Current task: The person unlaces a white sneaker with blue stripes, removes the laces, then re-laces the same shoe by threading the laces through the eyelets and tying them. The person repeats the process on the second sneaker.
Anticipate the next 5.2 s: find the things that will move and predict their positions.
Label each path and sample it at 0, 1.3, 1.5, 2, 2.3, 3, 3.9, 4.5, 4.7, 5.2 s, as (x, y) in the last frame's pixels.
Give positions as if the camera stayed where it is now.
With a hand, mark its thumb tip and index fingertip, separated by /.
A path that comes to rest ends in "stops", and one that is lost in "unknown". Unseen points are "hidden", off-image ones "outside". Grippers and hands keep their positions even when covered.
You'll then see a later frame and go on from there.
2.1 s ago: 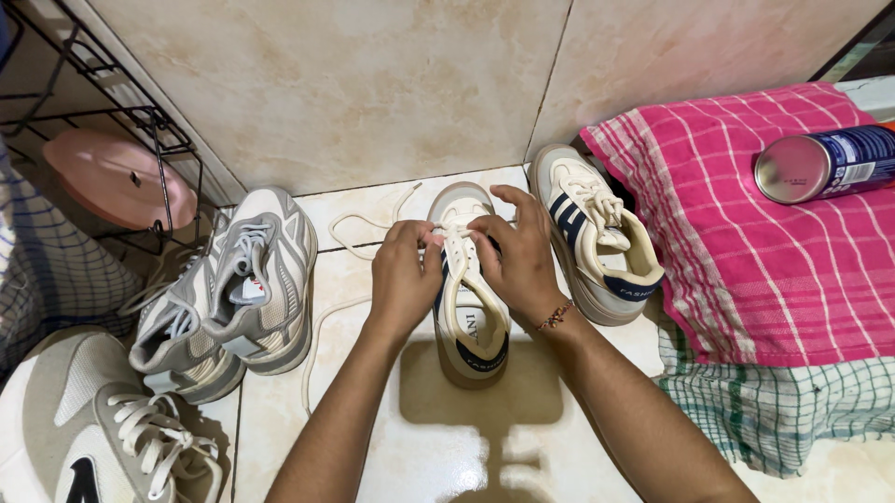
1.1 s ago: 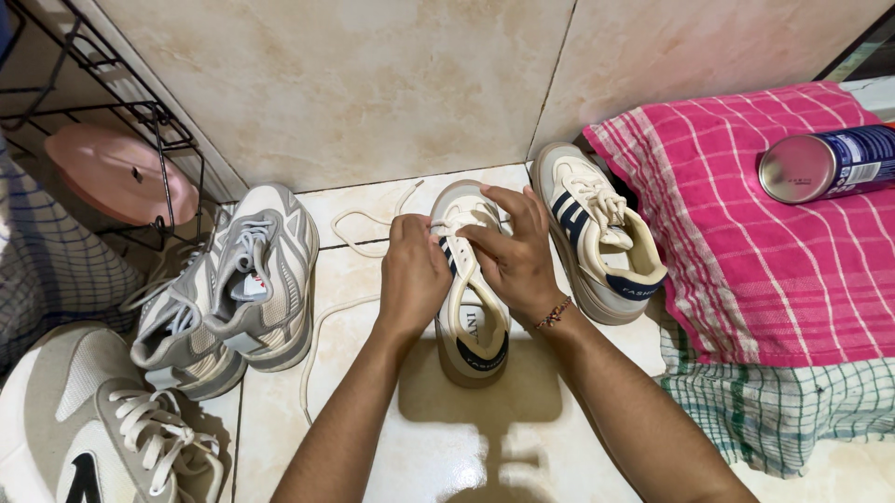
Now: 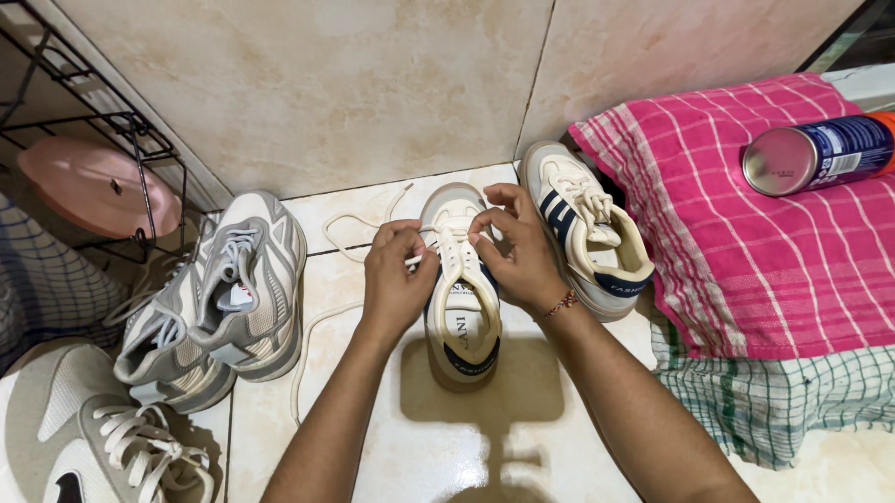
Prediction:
cream shoelace: (431, 247) (426, 231) (422, 235) (371, 239) (371, 239) (429, 236) (421, 240) (325, 190) (278, 167) (312, 257)
left hand: (431, 250)/(422, 257) (420, 242)/(416, 253) (420, 236)/(414, 231) (460, 284)/(447, 227) (451, 299)/(457, 234) (415, 238)/(421, 221) (407, 245)/(411, 243) (56, 85)/(98, 111) outside (256, 122)/(245, 69)
right hand: (472, 239)/(474, 231) (463, 250)/(450, 242) (489, 225)/(487, 218) (470, 310)/(463, 242) (488, 267)/(485, 247) (474, 255)/(482, 246) (486, 240)/(490, 244) stops

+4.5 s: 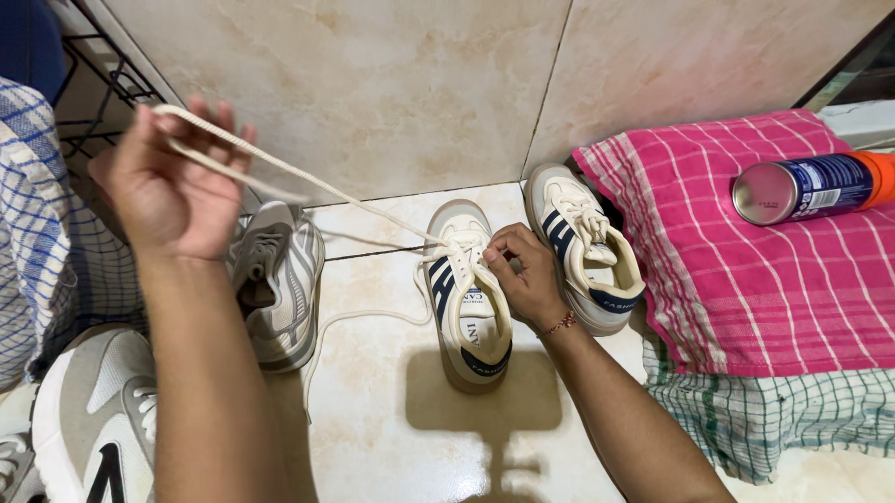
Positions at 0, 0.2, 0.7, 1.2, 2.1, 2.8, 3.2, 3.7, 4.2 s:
cream shoelace: (350, 200) (310, 178) (336, 259) (408, 267) (437, 250) (453, 247) (468, 252) (476, 241) (475, 241)
left hand: (139, 108)/(169, 130) (50, 105)/(82, 73) (296, 141)/(289, 97) (377, 268)/(373, 255) (419, 214)/(422, 202) (463, 240)/(466, 232) (472, 243)/(469, 241) (460, 240)/(471, 234) (470, 238)/(464, 237)
right hand: (486, 252)/(492, 255) (487, 253)/(492, 255) (487, 253)/(493, 255) (488, 252)/(494, 253) (489, 261)/(485, 246) (494, 281)/(482, 247) (495, 267)/(488, 246) (492, 249)/(490, 240) (499, 244)/(496, 235)

